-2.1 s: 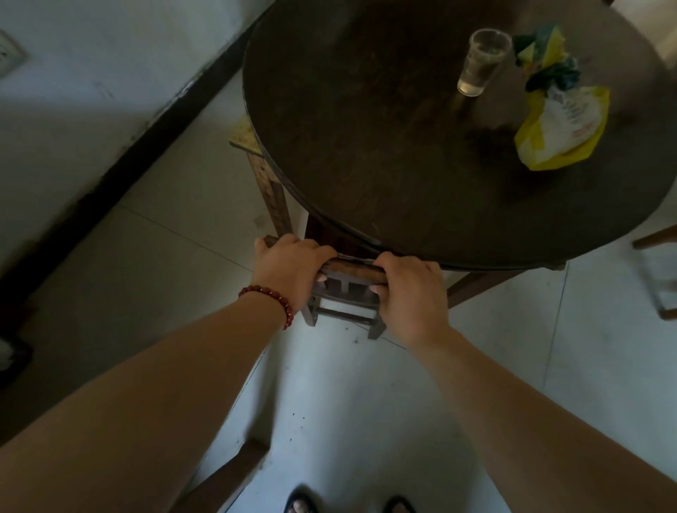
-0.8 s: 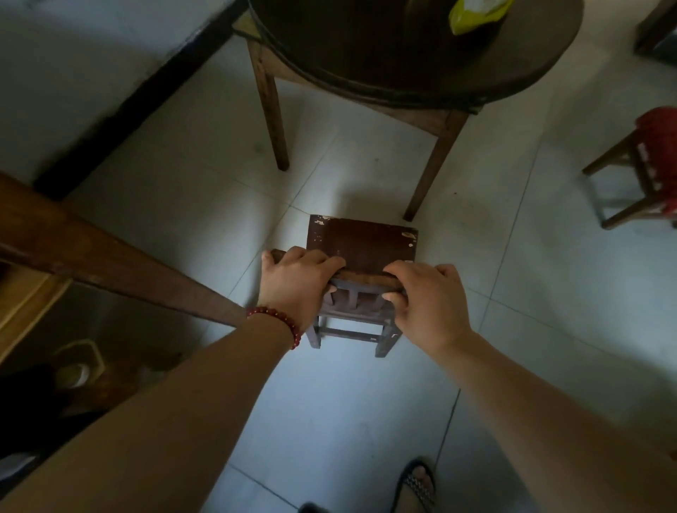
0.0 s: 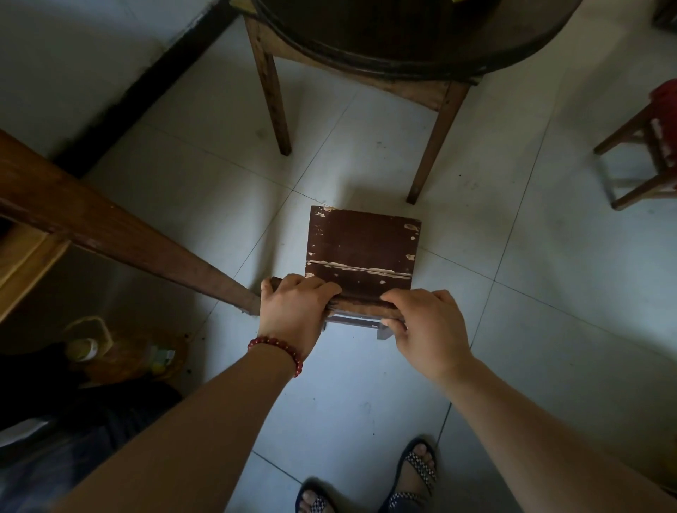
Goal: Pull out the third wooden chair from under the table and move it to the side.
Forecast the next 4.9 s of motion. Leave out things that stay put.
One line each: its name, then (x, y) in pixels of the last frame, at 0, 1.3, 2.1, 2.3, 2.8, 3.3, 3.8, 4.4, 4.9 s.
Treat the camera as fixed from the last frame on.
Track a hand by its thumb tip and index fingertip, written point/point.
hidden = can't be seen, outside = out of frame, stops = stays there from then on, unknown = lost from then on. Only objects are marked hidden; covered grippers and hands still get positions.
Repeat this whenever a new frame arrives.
dark wooden chair with cracked seat: (362, 273) (398, 264) outside outside outside outside outside outside outside
left hand: (326, 302)/(338, 282) (364, 294)/(377, 285) outside outside outside outside outside outside outside
right hand: (383, 322)/(385, 302) (424, 307)/(422, 293) outside outside outside outside outside outside outside

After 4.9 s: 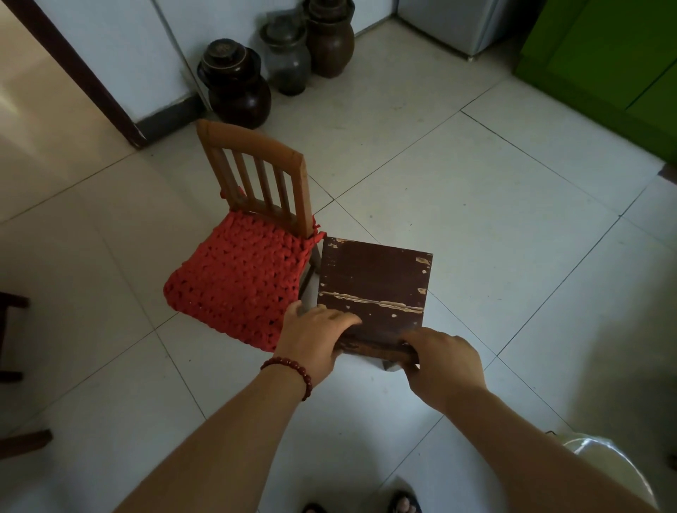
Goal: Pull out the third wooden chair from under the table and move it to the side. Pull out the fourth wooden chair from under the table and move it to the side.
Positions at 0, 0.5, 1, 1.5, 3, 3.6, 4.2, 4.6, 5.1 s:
left hand: (344, 341)/(361, 313) (379, 317)/(362, 280) (190, 97)/(183, 95) unknown
right hand: (402, 353)/(394, 345) (380, 329)/(387, 302) (261, 180)/(295, 105) unknown

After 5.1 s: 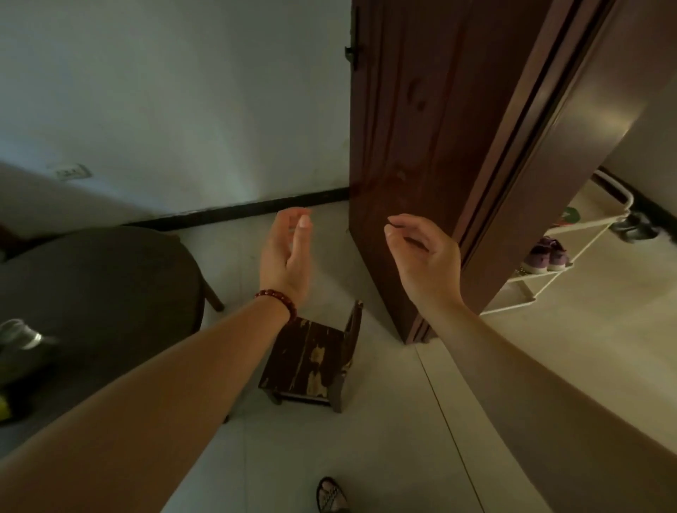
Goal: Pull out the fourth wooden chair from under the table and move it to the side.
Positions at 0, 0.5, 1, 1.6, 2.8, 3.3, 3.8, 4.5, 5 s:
dark wooden chair with peeled paint patches: (315, 360) (315, 360) (315, 360) (315, 360) (308, 358) (308, 362) (286, 410) outside outside
left hand: (301, 218)/(311, 214) (275, 206)/(279, 205) (310, 214)/(303, 214) (315, 280)/(298, 278) (353, 361)/(335, 348) (336, 368)/(331, 356) (313, 424)/(302, 409) outside outside
right hand: (389, 227)/(387, 219) (361, 204)/(350, 202) (359, 204)/(351, 197) (339, 257)/(328, 252) (355, 346)/(342, 342) (346, 350)/(342, 348) (321, 399)/(314, 401) outside outside

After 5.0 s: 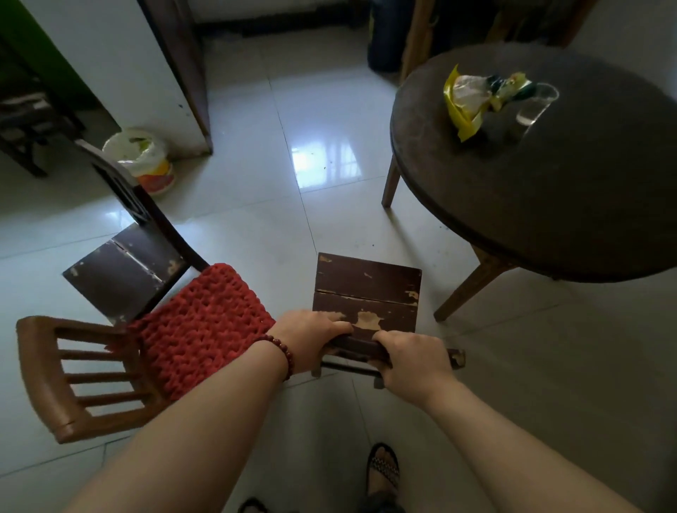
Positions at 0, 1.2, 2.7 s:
dark wooden chair with peeled paint patches: (366, 314) (269, 465) outside
left hand: (337, 341)/(359, 323) (230, 463)/(261, 459) outside
right hand: (369, 356)/(366, 346) outside/(254, 486) outside

